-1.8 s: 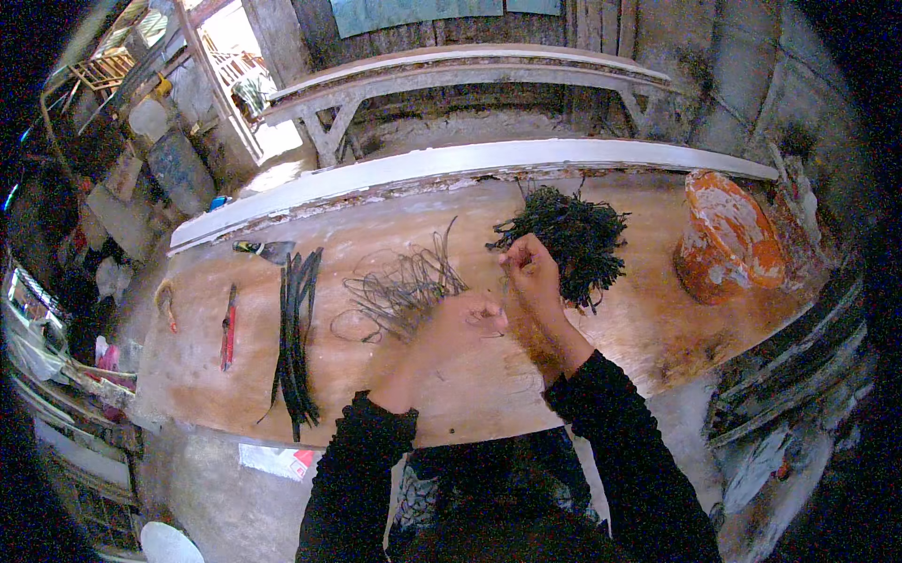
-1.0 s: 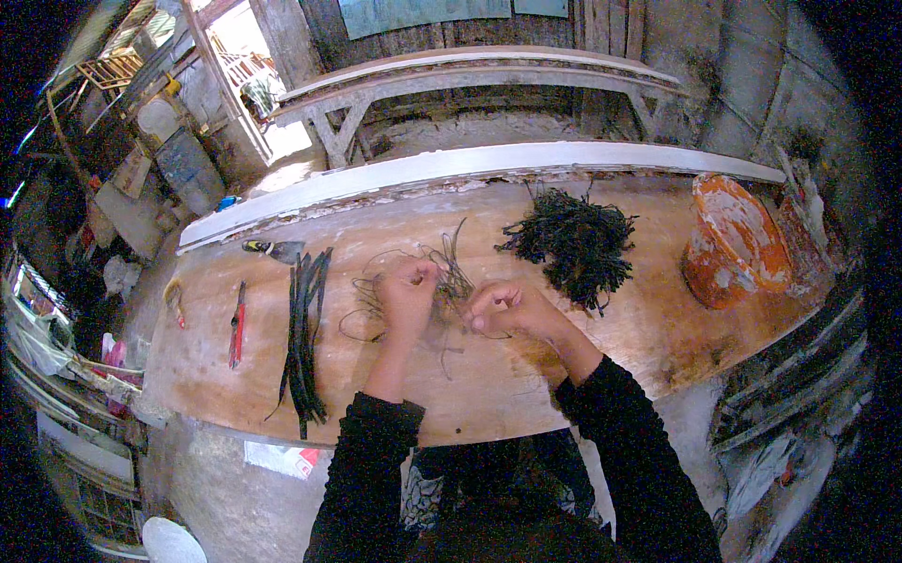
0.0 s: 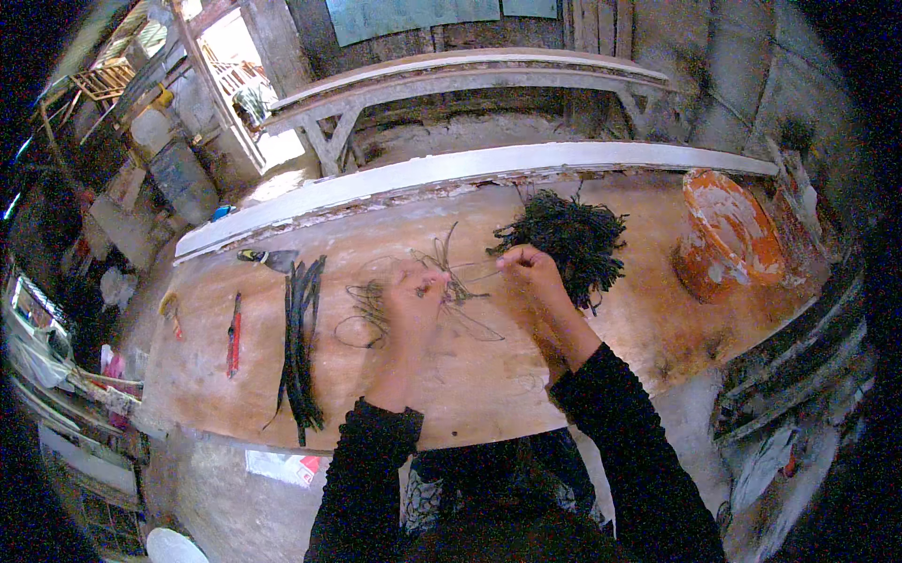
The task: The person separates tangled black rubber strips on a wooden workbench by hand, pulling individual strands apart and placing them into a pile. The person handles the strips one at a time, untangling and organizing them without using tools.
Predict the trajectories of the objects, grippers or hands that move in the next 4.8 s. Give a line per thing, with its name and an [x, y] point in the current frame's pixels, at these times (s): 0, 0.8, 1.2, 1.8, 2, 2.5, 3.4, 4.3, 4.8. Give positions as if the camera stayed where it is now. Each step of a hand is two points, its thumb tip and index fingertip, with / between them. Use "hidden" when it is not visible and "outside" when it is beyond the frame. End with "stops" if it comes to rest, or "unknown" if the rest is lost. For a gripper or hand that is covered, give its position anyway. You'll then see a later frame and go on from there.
thin black rubber strip: [472, 272] [501, 290] [499, 288] [439, 289] [451, 296] [508, 289] [426, 299] hidden hidden
thin black rubber strip: [447, 251] [447, 251] [447, 251] [447, 251] [447, 251] [447, 251] [447, 251] [447, 251] [479, 265]
left hand: [443, 279]/[441, 279] [495, 315]/[496, 315] [498, 313]/[489, 319] [419, 270]/[414, 268] [432, 276]/[431, 274] [510, 325]/[506, 323] [403, 261]/[405, 267] [383, 263]/[379, 258] [462, 307]/[448, 298]
right hand: [501, 266]/[503, 266] [492, 266]/[508, 274] [498, 269]/[501, 264] [474, 314]/[466, 308] [472, 323]/[473, 315] [506, 264]/[520, 268] [456, 319]/[456, 318] [452, 339]/[441, 328] [475, 298]/[472, 288]

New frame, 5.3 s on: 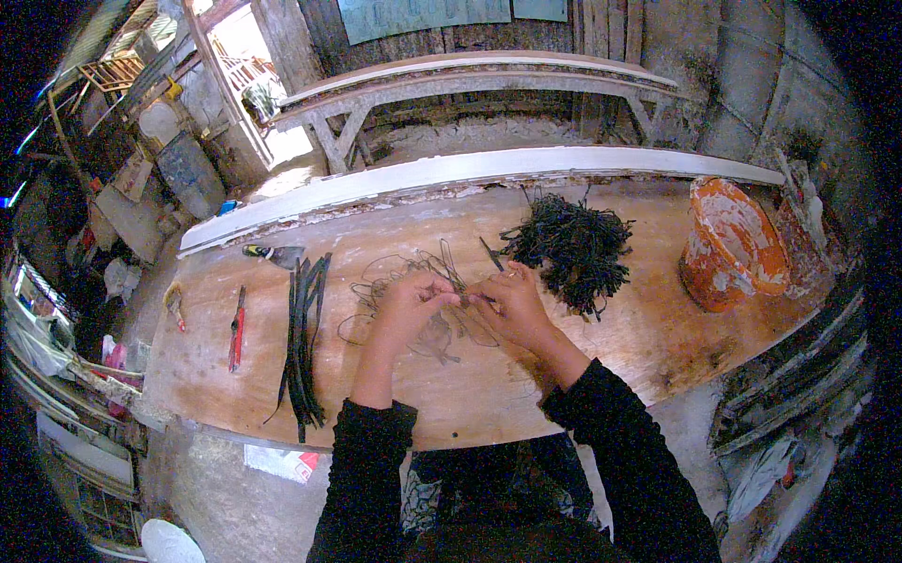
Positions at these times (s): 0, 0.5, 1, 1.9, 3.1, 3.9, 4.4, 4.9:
thin black rubber strip: [493, 267] [493, 268] [418, 266] [477, 259] [481, 240] [488, 245] [457, 249] [450, 248]
left hand: [454, 297]/[450, 294] [453, 296]/[452, 294] [341, 256]/[339, 257] [394, 276]/[394, 273] [463, 284]/[461, 285] [468, 290]/[470, 286] [464, 283]/[467, 290] [456, 278]/[459, 282]
right hand: [478, 302]/[475, 298] [476, 299]/[474, 294] [483, 285]/[484, 287] [566, 226]/[549, 226] [484, 284]/[484, 283] [480, 289]/[483, 289] [474, 294]/[479, 297] [476, 307]/[466, 296]

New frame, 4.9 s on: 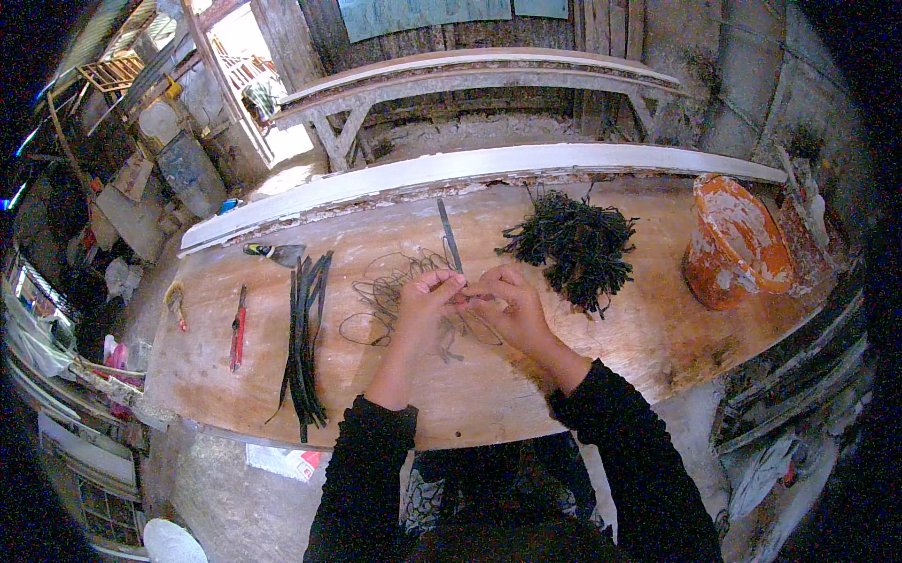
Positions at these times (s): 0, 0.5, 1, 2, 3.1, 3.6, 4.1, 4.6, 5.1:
thin black rubber strip: [452, 245] [430, 258] [475, 249] [495, 264] [477, 285] [481, 276] [477, 286] [477, 286] [461, 291]
left hand: [459, 275]/[461, 280] [460, 283]/[457, 285] [465, 285]/[463, 286] [469, 291]/[466, 280] [472, 288]/[456, 262] [470, 289]/[451, 260] [468, 285]/[468, 281] [475, 289]/[476, 282] [450, 274]/[449, 274]
right hand: [479, 305]/[469, 294] [483, 282]/[483, 285] [488, 292]/[486, 288] [485, 300]/[481, 291] [485, 286]/[483, 277] [480, 292]/[482, 288] [485, 288]/[477, 285] [487, 287]/[489, 283] [474, 294]/[482, 289]

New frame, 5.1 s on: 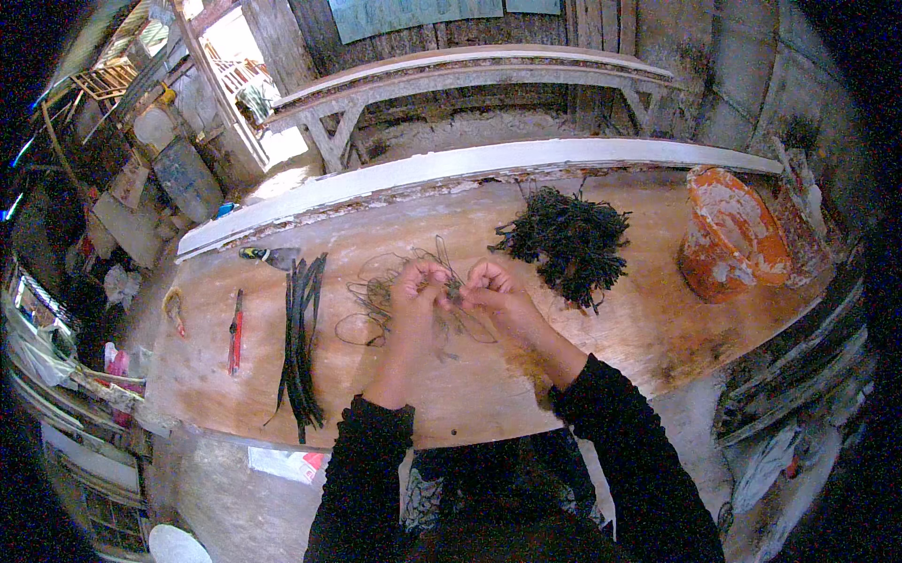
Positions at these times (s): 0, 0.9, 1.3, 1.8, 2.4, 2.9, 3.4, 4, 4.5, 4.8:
thin black rubber strip: [454, 290] [473, 282] [473, 279] [466, 272] [485, 280] [435, 304] [511, 293] [439, 297] [478, 277] [494, 286]
left hand: [443, 273]/[442, 273] [467, 288]/[468, 284] [439, 273]/[442, 273] [436, 279]/[432, 281] [465, 297]/[458, 294] [416, 277]/[417, 273] [503, 336]/[497, 333] [414, 274]/[412, 272] [468, 316]/[464, 309] [475, 320]/[471, 316]
right hand: [466, 292]/[474, 287] [479, 278]/[479, 262] [491, 266]/[487, 261] [495, 279]/[492, 268] [510, 267]/[512, 261] [460, 339]/[456, 332] [510, 265]/[505, 255] [471, 319]/[470, 318] [491, 284]/[498, 280] [504, 272]/[501, 259]

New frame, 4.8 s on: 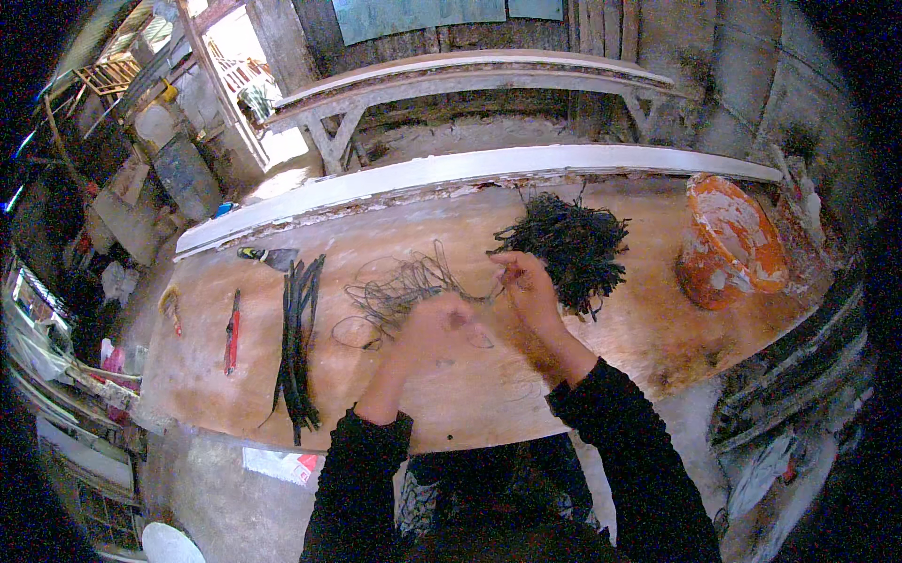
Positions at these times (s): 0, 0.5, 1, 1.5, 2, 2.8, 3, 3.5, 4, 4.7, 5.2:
thin black rubber strip: [493, 291] [437, 304] [491, 307] [464, 288] [447, 309] [468, 280] [438, 303] [463, 293] [490, 290] [450, 312] [503, 303]
left hand: [474, 325]/[469, 320] [415, 283]/[412, 274] [472, 327]/[473, 323] [426, 285]/[422, 284] [430, 286]/[432, 283] [437, 288]/[433, 290] [415, 278]/[413, 278] [450, 298]/[452, 293] [477, 320]/[469, 319] [433, 288]/[433, 285] [501, 339]/[497, 339]
right hand: [504, 277]/[500, 264] [465, 334]/[465, 331] [492, 286]/[498, 282] [489, 295]/[489, 289] [466, 339]/[463, 332] [497, 279]/[499, 274] [468, 332]/[468, 328] [481, 308]/[489, 307] [503, 273]/[505, 266] [474, 340]/[475, 335] [497, 278]/[500, 274]

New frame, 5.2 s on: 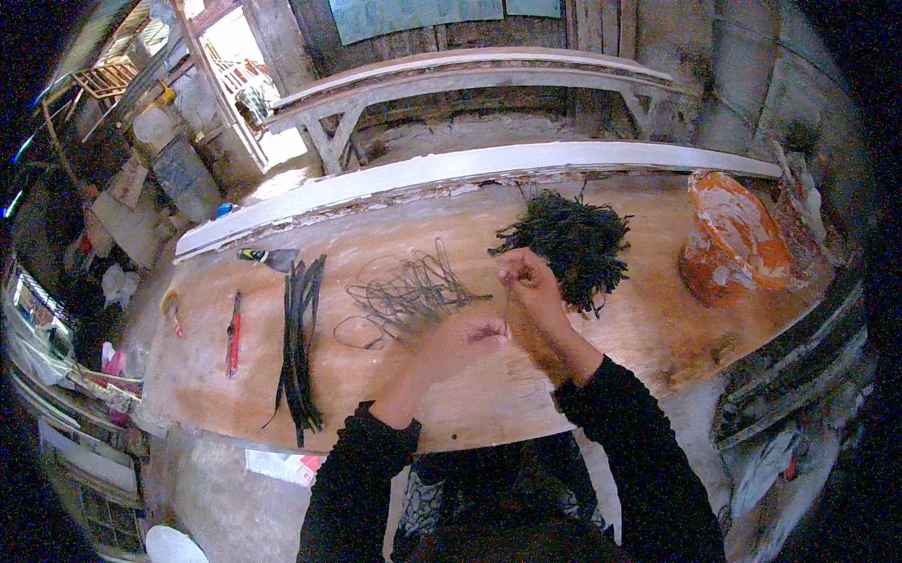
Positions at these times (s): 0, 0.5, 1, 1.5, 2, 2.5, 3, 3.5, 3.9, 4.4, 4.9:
thin black rubber strip: [505, 301] [461, 284] [453, 305] [511, 300] [460, 284] [452, 309] [511, 298] [438, 300] [435, 307] [450, 311] hidden
left hand: [504, 338]/[499, 338] [427, 281]/[427, 280] [440, 288]/[438, 287] [508, 342]/[509, 345] [425, 285]/[426, 283] [433, 285]/[431, 284] [510, 340]/[509, 341] [405, 271]/[407, 271] [407, 272]/[406, 276] [371, 279]/[368, 274] [312, 308]/[303, 297]
right hand: [498, 276]/[501, 272] [492, 286]/[494, 285] [473, 328]/[473, 324] [505, 269]/[515, 270] [492, 285]/[493, 284] [476, 328]/[479, 325] [515, 273]/[517, 272] [475, 307]/[482, 305] [456, 335]/[458, 329] [469, 314]/[473, 310] [479, 295]/[487, 281]

